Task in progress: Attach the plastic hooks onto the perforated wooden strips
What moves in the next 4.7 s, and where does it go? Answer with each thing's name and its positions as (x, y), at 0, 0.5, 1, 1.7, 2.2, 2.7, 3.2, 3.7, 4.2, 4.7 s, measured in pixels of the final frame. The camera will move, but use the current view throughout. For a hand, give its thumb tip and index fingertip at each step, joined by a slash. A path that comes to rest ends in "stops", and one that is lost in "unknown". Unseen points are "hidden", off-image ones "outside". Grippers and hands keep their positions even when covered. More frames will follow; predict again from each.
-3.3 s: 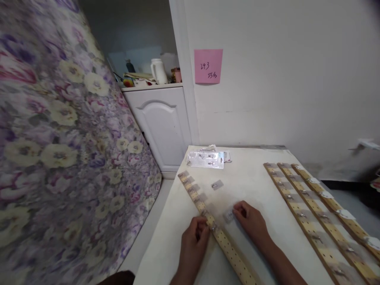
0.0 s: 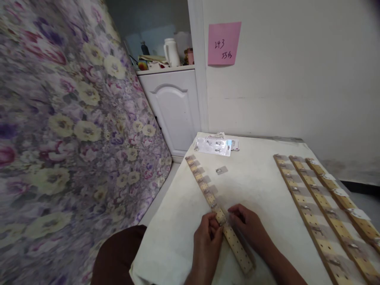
left hand: (221, 227)/(218, 218) (216, 221)/(215, 218) (214, 212)/(212, 205) (213, 210)/(214, 207) (212, 207)/(213, 205) (212, 207)/(213, 206) (212, 207)/(213, 207) (213, 206)/(213, 207) (207, 211)/(209, 209) (222, 230)/(221, 223)
right hand: (233, 216)/(230, 214) (233, 215)/(230, 213) (233, 205)/(230, 204) (223, 199)/(226, 205) (223, 199)/(226, 204) (223, 200)/(226, 205) (219, 202)/(225, 203) (217, 203)/(224, 201) (227, 201)/(230, 206) (233, 213)/(234, 209)

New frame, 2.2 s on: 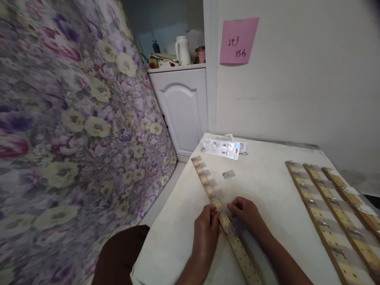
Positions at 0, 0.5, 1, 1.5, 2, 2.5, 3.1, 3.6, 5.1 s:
left hand: (219, 213)/(220, 211) (219, 213)/(219, 212) (219, 213)/(219, 213) (219, 213)/(219, 212) (214, 217)/(215, 215) (229, 239)/(228, 231) (229, 238)/(229, 234) stops
right hand: (230, 205)/(233, 211) (230, 206)/(233, 212) (225, 208)/(232, 210) (224, 209)/(231, 207) (235, 208)/(238, 213) (241, 221)/(242, 217) (243, 226)/(241, 222) (244, 226)/(240, 222) (237, 226)/(239, 219)

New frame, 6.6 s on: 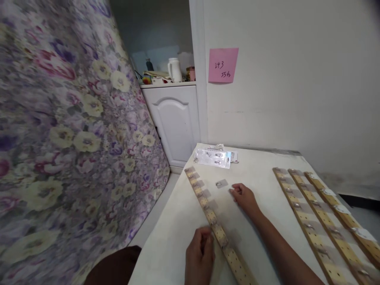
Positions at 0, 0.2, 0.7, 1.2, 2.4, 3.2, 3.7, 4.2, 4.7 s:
clear plastic adhesive hook: (221, 184) (221, 184) (224, 186) (245, 240) (246, 273) stops
left hand: (213, 235)/(214, 238) (213, 235)/(214, 240) (213, 235)/(215, 240) (215, 248)/(216, 247) outside outside/(242, 282) outside/(240, 278) stops
right hand: (232, 189)/(232, 188) (227, 183)/(228, 185) (229, 185)/(233, 190) (255, 237)/(260, 244) (252, 266)/(257, 266) (254, 266)/(255, 263) stops

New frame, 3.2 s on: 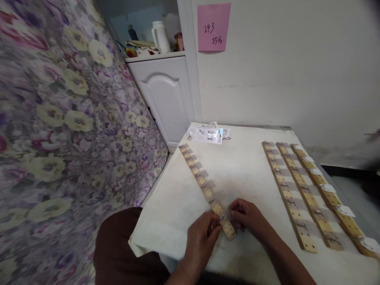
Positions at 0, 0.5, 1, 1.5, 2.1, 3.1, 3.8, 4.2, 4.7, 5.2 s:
right hand: (231, 214)/(232, 212) (232, 214)/(232, 212) (231, 214)/(232, 212) (231, 214)/(231, 212) (231, 213)/(230, 210) (225, 214)/(229, 210) (225, 213)/(226, 205) (233, 211)/(232, 206) (226, 213)/(228, 204) (225, 214)/(228, 204)

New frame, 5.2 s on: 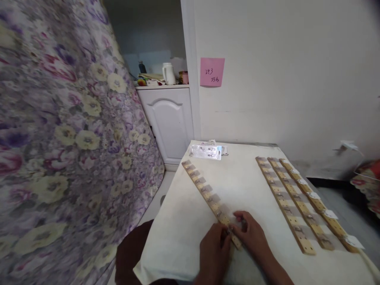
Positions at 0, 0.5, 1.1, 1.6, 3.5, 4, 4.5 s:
perforated wooden strip: (209, 199) (209, 199) (209, 199) (208, 196) (259, 194) stops
clear plastic adhesive hook: (219, 211) (219, 211) (218, 211) (218, 207) (264, 205) (266, 202) (265, 201)
clear plastic adhesive hook: (229, 229) (229, 227) (231, 227) (232, 224) (274, 222) (275, 219) (275, 219)
left hand: (228, 237)/(229, 233) (224, 240)/(227, 233) (218, 232)/(221, 228) (216, 227)/(212, 220) (263, 199)/(267, 195) (268, 192)/(269, 194) (263, 190)/(262, 191)
right hand: (234, 225)/(235, 216) (236, 223)/(236, 217) (236, 247)/(241, 240) (237, 241)/(241, 241) (270, 234)/(278, 243) (272, 231)/(280, 242) (273, 232)/(282, 240)

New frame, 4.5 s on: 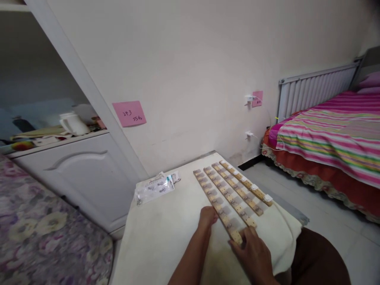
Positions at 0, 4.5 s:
left hand: (216, 203)/(217, 203) (226, 259)/(208, 231)
right hand: (233, 239)/(241, 241) (248, 249)/(247, 217)

